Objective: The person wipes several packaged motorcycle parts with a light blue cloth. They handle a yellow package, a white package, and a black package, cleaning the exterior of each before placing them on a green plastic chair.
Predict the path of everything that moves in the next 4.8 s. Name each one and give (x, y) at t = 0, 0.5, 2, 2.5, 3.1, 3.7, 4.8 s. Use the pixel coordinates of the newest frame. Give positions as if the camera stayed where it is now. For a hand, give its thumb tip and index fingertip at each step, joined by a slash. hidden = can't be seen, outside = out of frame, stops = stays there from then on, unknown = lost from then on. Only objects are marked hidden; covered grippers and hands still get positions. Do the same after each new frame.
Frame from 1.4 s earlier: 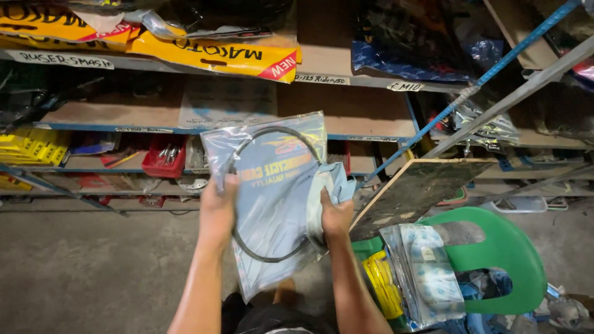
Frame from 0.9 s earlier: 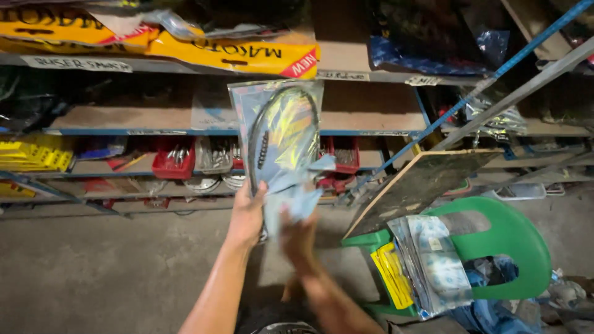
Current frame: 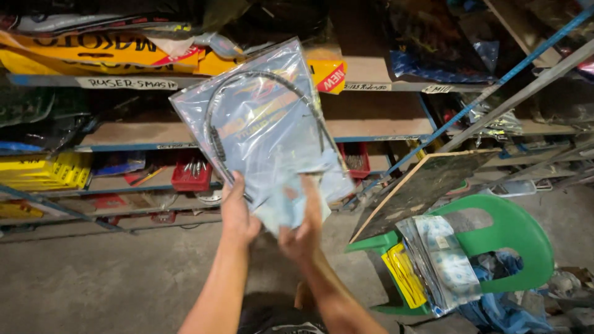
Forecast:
black motorcycle cable package with clear back: (263, 135) (258, 136) (268, 142) (317, 151) (279, 180) (274, 207) (266, 169)
light blue cloth: (292, 197) (299, 190) (329, 187) (309, 223) (344, 193) (342, 210) (309, 223)
left hand: (235, 178)/(234, 171) (231, 178)/(239, 177) (238, 185)/(233, 182) (265, 206)/(302, 171) (229, 173)/(236, 182) (230, 183)/(231, 185) (244, 189)/(216, 173)
right hand: (275, 213)/(281, 189) (283, 216)/(305, 179) (324, 191)/(339, 179) (283, 216)/(288, 199) (323, 190)/(328, 184) (331, 186)/(339, 194) (324, 183)/(317, 191)

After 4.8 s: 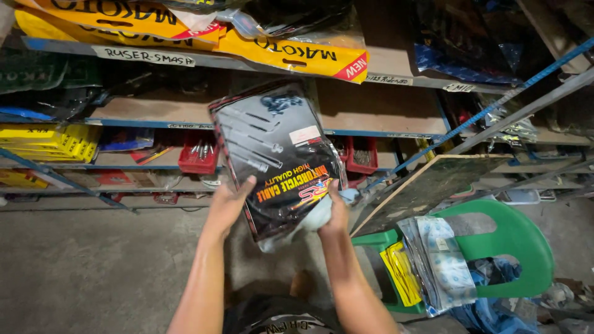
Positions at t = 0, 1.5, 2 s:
black motorcycle cable package with clear back: (278, 160) (281, 123) (274, 134)
light blue cloth: (316, 217) (297, 199) (303, 175)
left hand: (256, 178)/(229, 159) (243, 158)/(244, 165) (242, 146)/(236, 145)
right hand: (335, 179)/(326, 186) (299, 174)/(321, 166) (298, 155)/(303, 160)

